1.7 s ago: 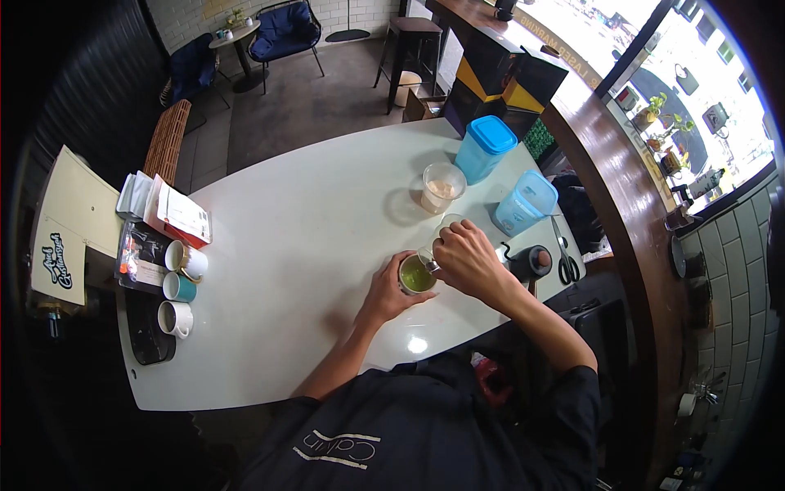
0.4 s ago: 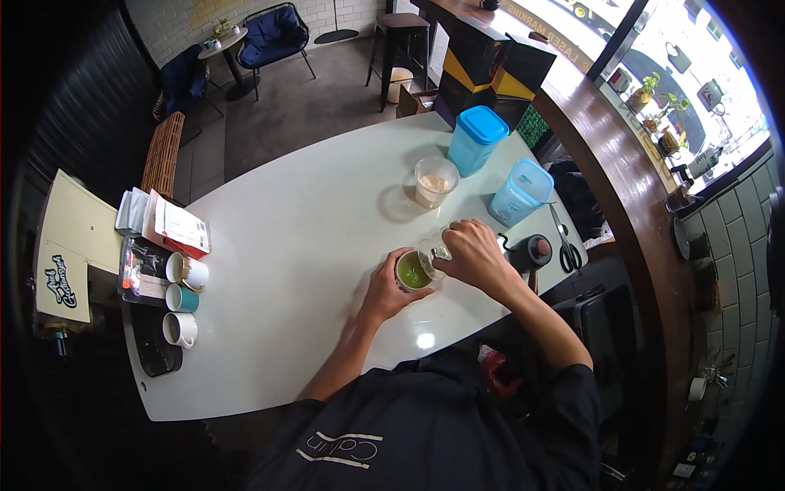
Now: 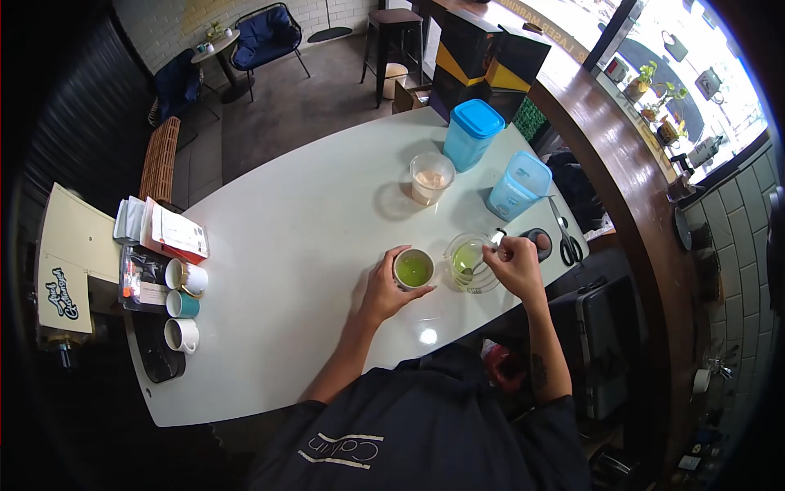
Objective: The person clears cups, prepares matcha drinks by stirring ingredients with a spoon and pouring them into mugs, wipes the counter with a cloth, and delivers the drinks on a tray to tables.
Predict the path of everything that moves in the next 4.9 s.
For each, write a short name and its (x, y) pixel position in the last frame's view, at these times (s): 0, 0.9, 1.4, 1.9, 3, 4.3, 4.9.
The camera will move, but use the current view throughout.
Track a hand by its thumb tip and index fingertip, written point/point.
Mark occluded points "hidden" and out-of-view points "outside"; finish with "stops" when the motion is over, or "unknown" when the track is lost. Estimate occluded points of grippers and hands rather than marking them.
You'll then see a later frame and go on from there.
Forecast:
metal spoon: (475, 265) (477, 290) (479, 292) (483, 281) stops
left hand: (432, 288)/(409, 250) (430, 287)/(410, 249) (434, 287)/(409, 245) (393, 299)/(388, 295) outside outside (415, 487)/(429, 470)
right hand: (484, 250)/(505, 261) (496, 281)/(503, 301) (495, 282)/(501, 300) (499, 324)/(510, 324) outside outside outside

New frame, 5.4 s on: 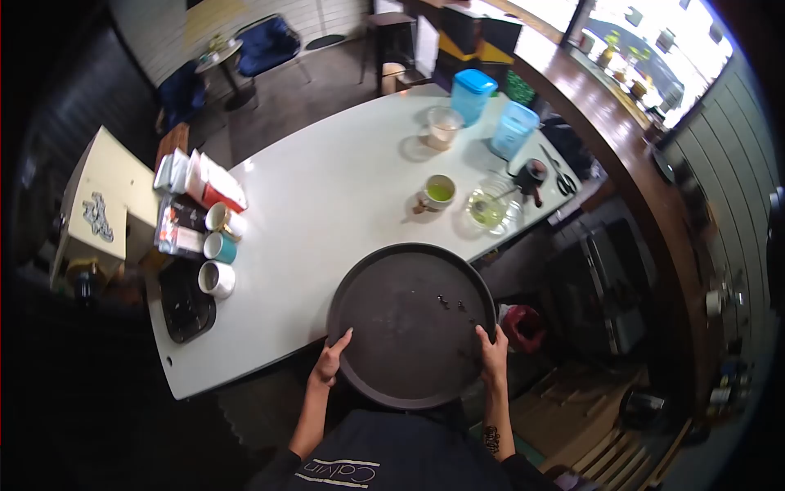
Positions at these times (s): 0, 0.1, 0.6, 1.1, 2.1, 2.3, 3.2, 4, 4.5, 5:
white mug of green matcha: (438, 193) (438, 193) (438, 193) (438, 193) (405, 213) (373, 240) (315, 355) (247, 452) (170, 429) (141, 382)
round dark serving tray: (411, 325) (397, 321) (363, 311) (360, 294) (356, 278) (357, 284) (308, 378) (232, 478) (152, 445) (120, 388)
left hand: (347, 333)/(356, 327) (334, 338)/(344, 331) (318, 365)/(329, 349) (319, 351)/(328, 334) (312, 341)/(325, 320) (317, 346)/(334, 326) (319, 442)/(317, 413) outside (180, 481)/(184, 469) (128, 412)/(136, 407)
right hand: (479, 327)/(479, 324) (463, 315)/(466, 312) (422, 264)/(423, 243) (420, 220)/(418, 206) (416, 230)/(412, 242) (389, 255)/(390, 268) (327, 313)/(328, 308) (229, 408)/(231, 388) (155, 392)/(163, 377) (140, 356)/(148, 345)

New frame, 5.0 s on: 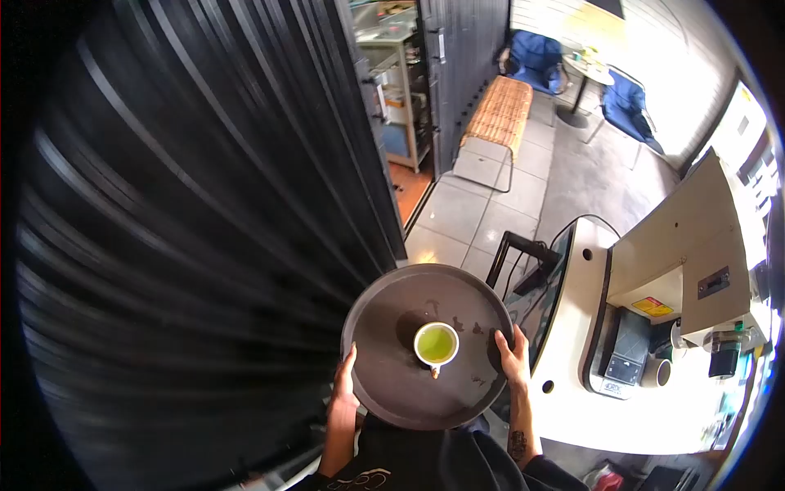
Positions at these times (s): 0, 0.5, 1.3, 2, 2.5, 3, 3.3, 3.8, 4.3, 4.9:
white mug of green matcha: (435, 344) (442, 260) (500, 134) (559, 92) (589, 93) (613, 89) (618, 82) (610, 68) (601, 58) (595, 52)
round dark serving tray: (428, 346) (434, 263) (495, 136) (554, 92) (585, 93) (610, 89) (615, 82) (607, 68) (599, 59) (593, 54)
left hand: (350, 349)/(361, 343) (375, 231)/(384, 235) (452, 118)/(452, 123) (526, 78)/(526, 87) (560, 79)/(560, 87) (584, 76)/(585, 83) (595, 71)/(593, 77) (586, 60)/(585, 66) (579, 52)/(573, 59) (576, 45)/(574, 53)
right hand: (498, 333)/(509, 327) (498, 281)/(498, 283) (542, 146)/(540, 152) (588, 101)/(584, 105) (614, 105)/(612, 110) (636, 98)/(636, 102) (638, 92)/(637, 95) (628, 75)/(630, 78) (618, 61)/(620, 65) (610, 58)/(610, 60)

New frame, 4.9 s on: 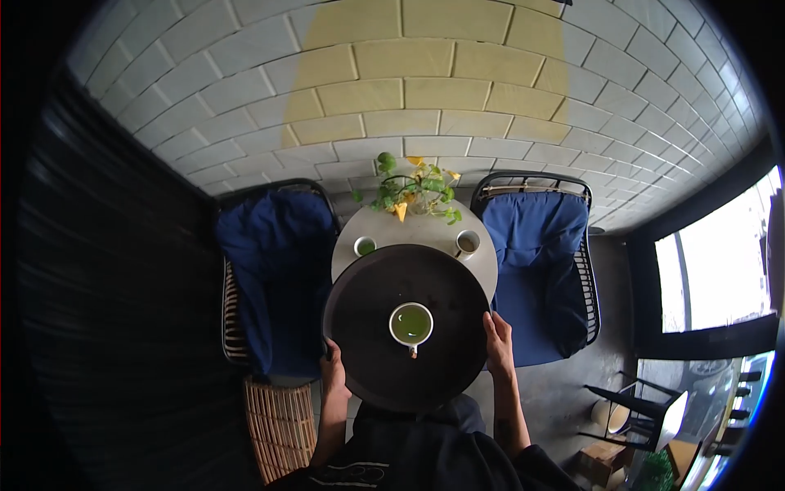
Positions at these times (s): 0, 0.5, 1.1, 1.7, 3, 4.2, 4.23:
white mug of green matcha: (411, 324) (382, 282) (380, 295) (382, 290) (491, 230) (468, 245) (468, 245)
round dark serving tray: (407, 329) (384, 286) (384, 297) (387, 293) (386, 292) (380, 300) (380, 299)
white mug with gold handle: (466, 243) (466, 243) (464, 244) (450, 246) stops
left hand: (326, 337)/(338, 340) (315, 286)/(321, 300) (320, 311)/(331, 316) (324, 313)/(332, 318) (328, 314)/(332, 324) (323, 326)/(331, 330) (324, 326)/(332, 329)
right hand: (485, 314)/(484, 328) (470, 278)/(472, 269) (456, 255)/(472, 235) (472, 254)/(479, 233) (484, 243)/(496, 216) (452, 273)/(454, 266) (448, 276)/(448, 268)

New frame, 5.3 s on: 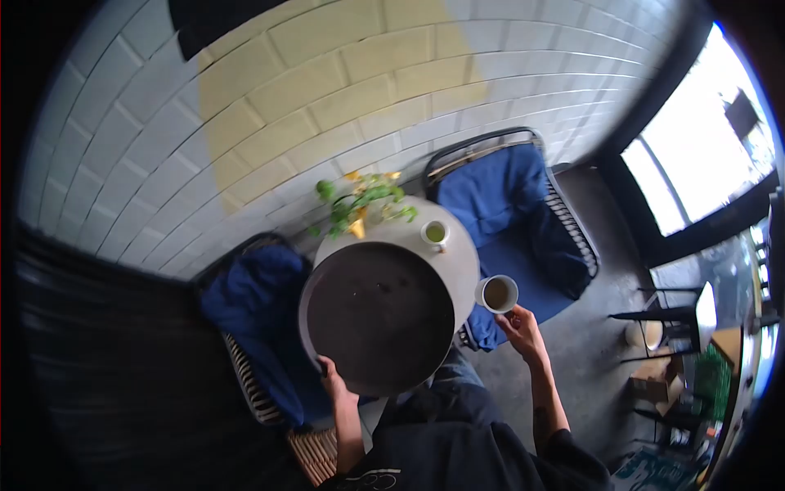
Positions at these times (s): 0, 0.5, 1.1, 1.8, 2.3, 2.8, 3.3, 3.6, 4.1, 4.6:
round dark serving tray: (377, 319) (524, 371) (604, 434) (661, 388) (671, 330) (670, 344) (662, 356) stops
white mug with gold handle: (497, 295) (568, 410) (629, 459) (692, 402) (698, 377) (674, 355) (663, 345) (665, 346) (673, 344) (681, 341)
left hand: (321, 355)/(335, 351) (471, 355)/(462, 352) (597, 411)/(588, 411) (663, 359)/(647, 363) (674, 312)/(661, 316) (675, 328)/(663, 332) (667, 346)/(654, 351) stops
right hand: (494, 318)/(495, 311) (552, 424)/(549, 427) (613, 468)/(613, 465) (680, 411)/(676, 413) (689, 385)/(684, 390) (669, 357)/(664, 360) (664, 343)/(660, 346) (666, 341)/(666, 345) (672, 335)/(673, 339) (678, 343)/(673, 347)

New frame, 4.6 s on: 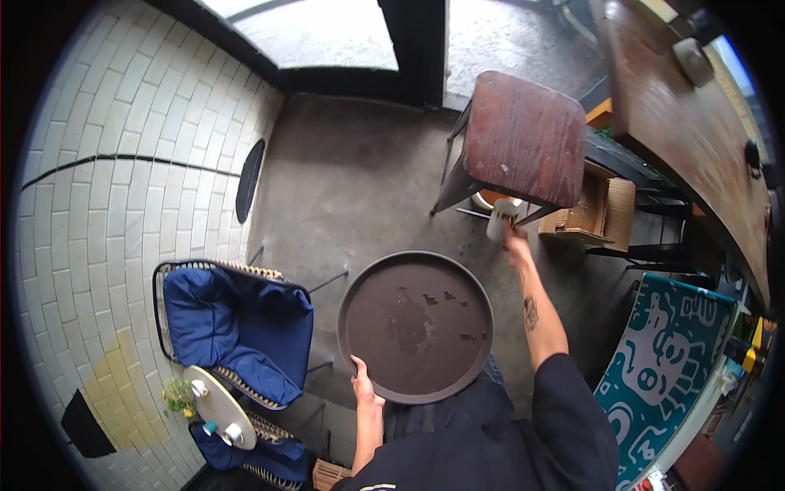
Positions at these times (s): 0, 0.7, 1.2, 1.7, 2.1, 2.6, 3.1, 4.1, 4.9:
round dark serving tray: (415, 327) (479, 385) outside outside outside outside outside outside (655, 490)
white mug with gold handle: (502, 220) (516, 446) outside outside outside outside outside outside (655, 490)
left hand: (353, 356)/(366, 350) (421, 366)/(426, 357) (517, 484)/(507, 469) outside outside outside outside outside (656, 488)/(654, 486)
right hand: (506, 218)/(502, 228) (500, 460)/(496, 459) outside outside outside outside outside outside outside

